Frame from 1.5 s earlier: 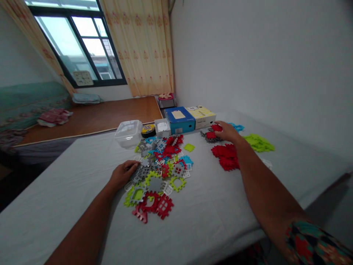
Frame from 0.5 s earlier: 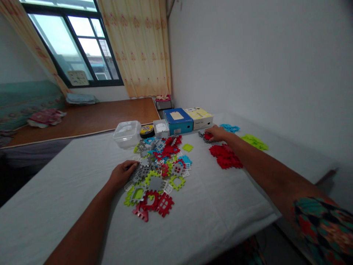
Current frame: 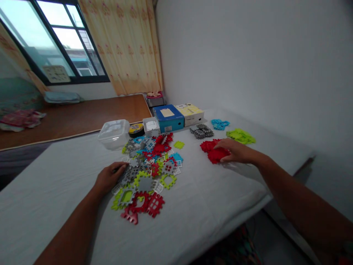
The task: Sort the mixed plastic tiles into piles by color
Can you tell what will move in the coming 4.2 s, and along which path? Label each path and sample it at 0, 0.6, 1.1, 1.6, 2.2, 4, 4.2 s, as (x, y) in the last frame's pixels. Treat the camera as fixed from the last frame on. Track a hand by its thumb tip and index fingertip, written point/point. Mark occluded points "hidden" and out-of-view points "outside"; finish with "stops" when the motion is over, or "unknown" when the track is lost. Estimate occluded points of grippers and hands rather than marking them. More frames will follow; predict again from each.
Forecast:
red square frame tile: hidden hidden (171, 166) (191, 142) (215, 145) hidden hidden
solid blue tile: (176, 158) (176, 158) (176, 158) (176, 158) (176, 158) hidden (216, 122)
right hand: (221, 161)/(214, 151) (203, 161)/(202, 159) (176, 170)/(168, 160) (196, 147)/(192, 140) (215, 140)/(211, 138) unknown

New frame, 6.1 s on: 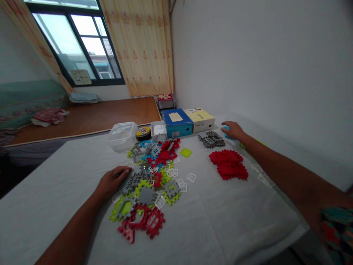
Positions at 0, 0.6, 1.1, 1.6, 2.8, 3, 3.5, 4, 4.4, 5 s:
lime green square tile: (186, 153) (184, 156) (255, 144) hidden hidden hidden hidden hidden hidden hidden
small white window tile: (191, 177) (191, 177) (191, 177) (191, 177) (260, 168) (260, 169) hidden hidden hidden hidden
white lattice window tile: (182, 185) (182, 185) (182, 185) (182, 185) (182, 185) (182, 185) (182, 186) (187, 183) (234, 163) hidden
right hand: (215, 130)/(215, 126) (186, 160)/(185, 154) (250, 146)/(249, 140) (208, 165)/(204, 159) (263, 167)/(260, 165) (264, 166)/(262, 164) (184, 192)/(178, 184) (191, 188)/(186, 182) (237, 165)/(232, 160) (235, 165)/(231, 159)

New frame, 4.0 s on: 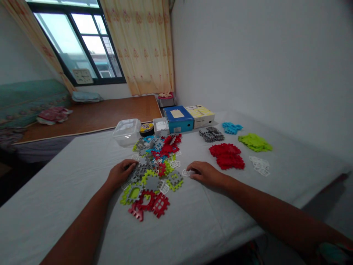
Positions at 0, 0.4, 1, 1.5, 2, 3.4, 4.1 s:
white lattice window tile: (188, 173) (232, 155) hidden hidden hidden hidden hidden
small white frame tile: hidden (186, 171) (186, 171) (187, 174) (188, 177) (244, 149) hidden
right hand: (192, 178)/(187, 173) (235, 156)/(230, 152) (233, 156)/(229, 151) (191, 180)/(186, 177) (191, 182)/(189, 177) (238, 150)/(236, 150) (183, 169)/(181, 168)

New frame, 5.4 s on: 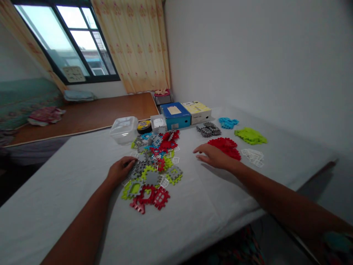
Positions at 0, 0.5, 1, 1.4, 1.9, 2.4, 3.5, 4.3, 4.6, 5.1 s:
small white window tile: (176, 160) (183, 158) (185, 160) (183, 160) (189, 162) (189, 162) (257, 148) hidden hidden hidden
red toothed tile: hidden hidden hidden hidden hidden (167, 145) (167, 145) (165, 147) (172, 147) (222, 127)
right hand: (199, 156)/(195, 153) (184, 162)/(181, 157) (187, 163)/(186, 159) (184, 163)/(184, 161) (240, 141)/(239, 140) (222, 148)/(218, 147) (255, 145)/(254, 146) (169, 150)/(166, 147) (178, 147)/(177, 147) (226, 127)/(225, 123)

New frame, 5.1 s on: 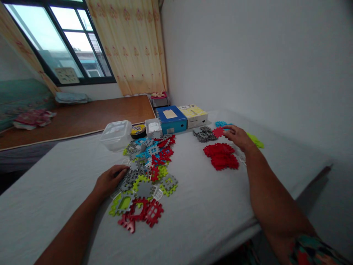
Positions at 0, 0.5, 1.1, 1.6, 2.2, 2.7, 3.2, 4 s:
red toothed tile: (220, 132) (207, 146) (201, 159) (202, 161) hidden hidden hidden hidden
red window tile: hidden hidden (155, 174) (155, 174) (172, 158) (204, 155) (205, 156) hidden
gray square tile with holes: (169, 183) (169, 183) (169, 183) (169, 183) (169, 183) (169, 183) (169, 183) (186, 155)
right hand: (223, 132)/(222, 128) (209, 143)/(204, 142) (201, 153)/(199, 154) (172, 179)/(162, 171) (178, 158)/(173, 152) (199, 148)/(198, 147) (170, 170)/(164, 162) (188, 155)/(184, 153)

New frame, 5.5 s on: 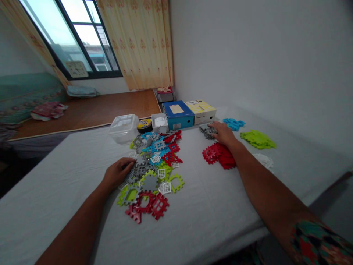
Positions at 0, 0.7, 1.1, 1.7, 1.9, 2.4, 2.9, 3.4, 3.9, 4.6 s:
red plastic tile: (169, 158) (169, 158) (169, 158) (169, 158) (169, 158) (171, 162) (203, 147) hidden hidden hidden
red triangular tile: hidden hidden hidden hidden hidden hidden (176, 165) (176, 165) (177, 164) (208, 154)
right hand: (214, 134)/(210, 125) (212, 156)/(207, 144) (216, 154)/(210, 145) (212, 164)/(200, 155) (209, 164)/(202, 154) (176, 168)/(169, 163) (199, 156)/(197, 151) (192, 157)/(189, 151) (178, 171)/(174, 168) (205, 155)/(204, 150)

